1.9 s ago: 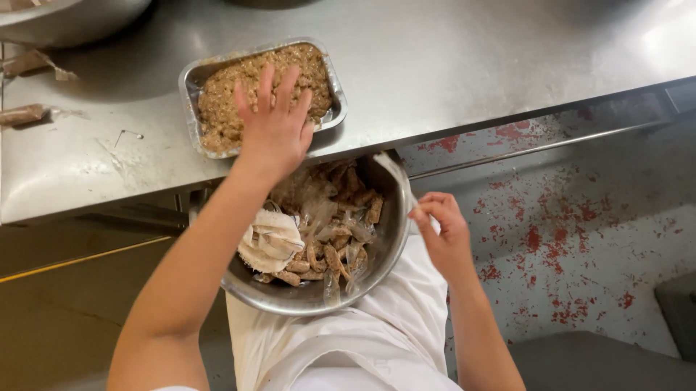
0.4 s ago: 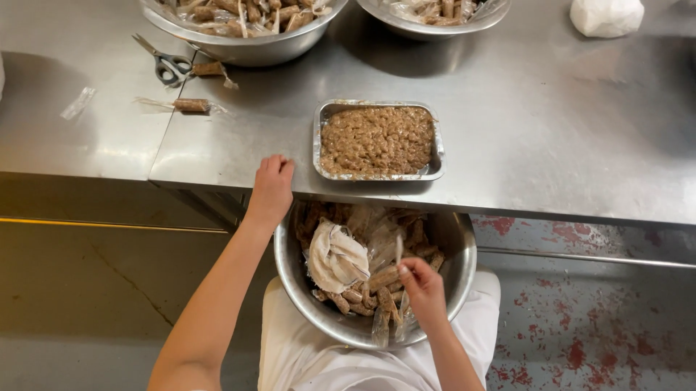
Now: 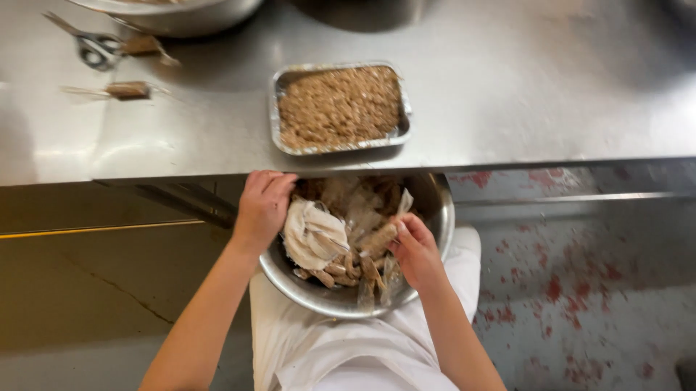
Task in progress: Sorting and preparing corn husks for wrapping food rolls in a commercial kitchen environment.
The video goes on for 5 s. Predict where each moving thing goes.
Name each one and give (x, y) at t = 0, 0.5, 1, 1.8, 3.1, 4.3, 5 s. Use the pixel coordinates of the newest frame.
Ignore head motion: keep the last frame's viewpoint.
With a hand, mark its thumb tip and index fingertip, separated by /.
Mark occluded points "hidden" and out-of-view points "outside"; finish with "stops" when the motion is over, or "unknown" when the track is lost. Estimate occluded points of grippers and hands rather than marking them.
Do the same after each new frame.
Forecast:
plastic-wrapped meat roll: (377, 239) (376, 248) (370, 244) (360, 268) (352, 240) (389, 247) (362, 269)
white cloth with a dark stripe: (314, 234) (314, 234) (314, 234) (314, 234) (314, 216) (322, 222) (322, 222)
left hand: (292, 183)/(296, 178) (367, 239)/(382, 242) (339, 216)/(340, 214) (356, 263)/(357, 261) (368, 248)/(359, 209) (399, 236)/(410, 246) (254, 149)/(252, 143)
right hand: (398, 225)/(395, 225) (387, 234)/(383, 236) (382, 239)/(379, 236) (360, 263)/(361, 260) (360, 233)/(352, 218) (389, 253)/(378, 253) (360, 265)/(359, 284)

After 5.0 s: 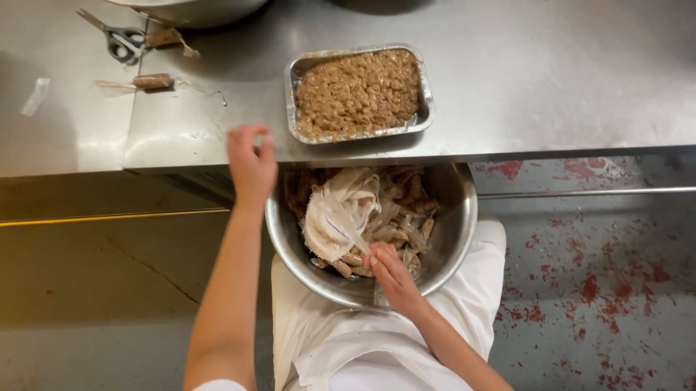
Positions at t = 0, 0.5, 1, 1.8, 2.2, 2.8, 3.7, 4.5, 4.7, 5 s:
plastic-wrapped meat roll: (375, 261) (380, 255) (391, 250) (397, 242) (398, 243) (396, 243) (395, 240) (387, 250) stops
left hand: (270, 139)/(268, 132) (227, 103)/(225, 98) (223, 99)/(224, 94) (223, 98)/(225, 99) (221, 97)/(218, 96) (215, 102)/(214, 104) unknown
right hand: (373, 256)/(371, 275) (377, 250)/(368, 259) (389, 246)/(382, 252) (397, 238)/(389, 243) (397, 239)/(389, 244) (396, 239)/(388, 244) (392, 240)/(385, 242) (388, 238)/(381, 246) stops

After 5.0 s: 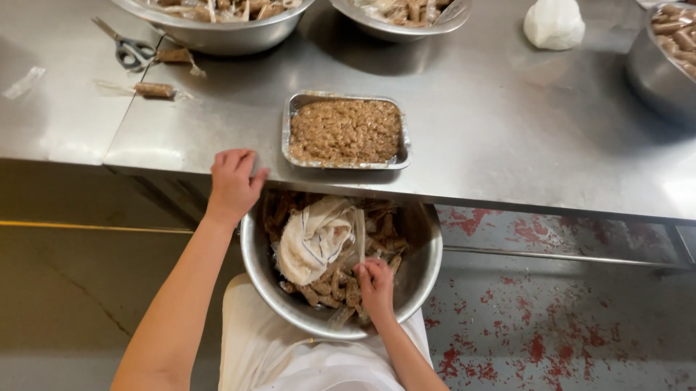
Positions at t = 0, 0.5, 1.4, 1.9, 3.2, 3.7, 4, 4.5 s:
plastic-wrapped meat roll: (362, 277) (361, 269) (360, 296) hidden (357, 295) (358, 287) (352, 297) (350, 296)
left hand: (264, 169)/(254, 158) (355, 253)/(356, 255) (347, 254)/(372, 252) (357, 294)/(363, 276) (352, 281)/(360, 289) (347, 295)/(353, 281) (345, 296)/(347, 298) (348, 297)/(350, 290)
right hand: (362, 267)/(356, 271) (378, 255)/(371, 256) (368, 268)/(362, 279) (357, 289)/(347, 290) (364, 277)/(364, 281) (354, 286)/(352, 286) (356, 295)/(351, 293) (352, 297)/(352, 296)

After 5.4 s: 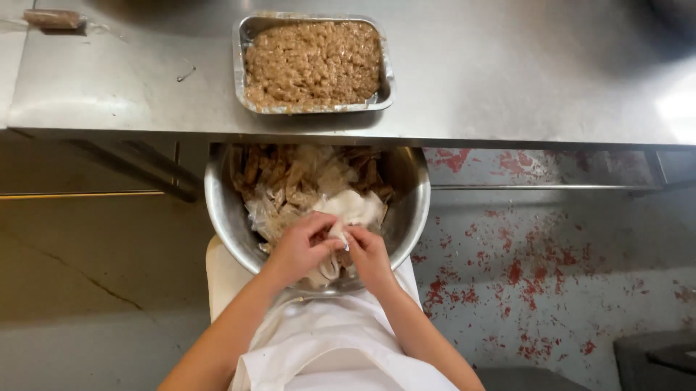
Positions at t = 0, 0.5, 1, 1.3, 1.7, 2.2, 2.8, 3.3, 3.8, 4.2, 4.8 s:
plastic-wrapped meat roll: (340, 236) (292, 206) (219, 14) hidden hidden hidden hidden hidden hidden hidden hidden
plastic-wrapped meat roll: hidden hidden hidden hidden (364, 197) (345, 256) (374, 247) (397, 240) (406, 213) (372, 218) (326, 250)
white cloth with a dark stripe: (344, 223) (317, 229) (311, 229) (317, 230) (315, 221) stops
left hand: (338, 242)/(335, 221) (300, 208)/(298, 202) (239, 89)/(223, 52) (329, 222)/(335, 204) (365, 197)/(364, 191) (328, 171)/(338, 191) (349, 238)/(358, 215) (374, 225)/(371, 219) (386, 213)/(386, 185) (369, 218)/(363, 197) (323, 213)/(329, 225)
right hand: (343, 237)/(338, 241) (327, 244)/(321, 246) (378, 183)/(379, 179) (384, 163)/(383, 160) (371, 188)/(363, 186) (354, 233)/(345, 238) (347, 231)/(337, 234) (398, 237)/(394, 248) (408, 213)/(405, 220) (365, 209)/(365, 212) (339, 223)/(337, 227)

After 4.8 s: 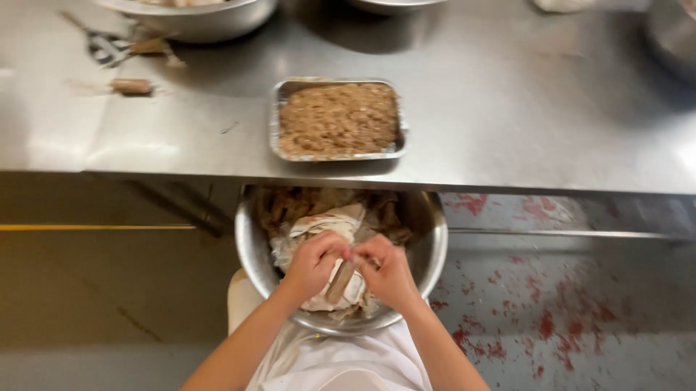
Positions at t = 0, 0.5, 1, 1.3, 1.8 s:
plastic-wrapped meat roll: (340, 280) (346, 257) (360, 242) (369, 245) (367, 250)
left hand: (338, 245)/(343, 256) (253, 150)/(250, 142) (353, 231)/(349, 232) (365, 245)/(364, 249) (262, 168)/(265, 160)
right hand: (353, 255)/(351, 258) (367, 245)/(363, 250) (382, 229)/(375, 233) (383, 235)/(375, 241) (382, 248)/(378, 249)

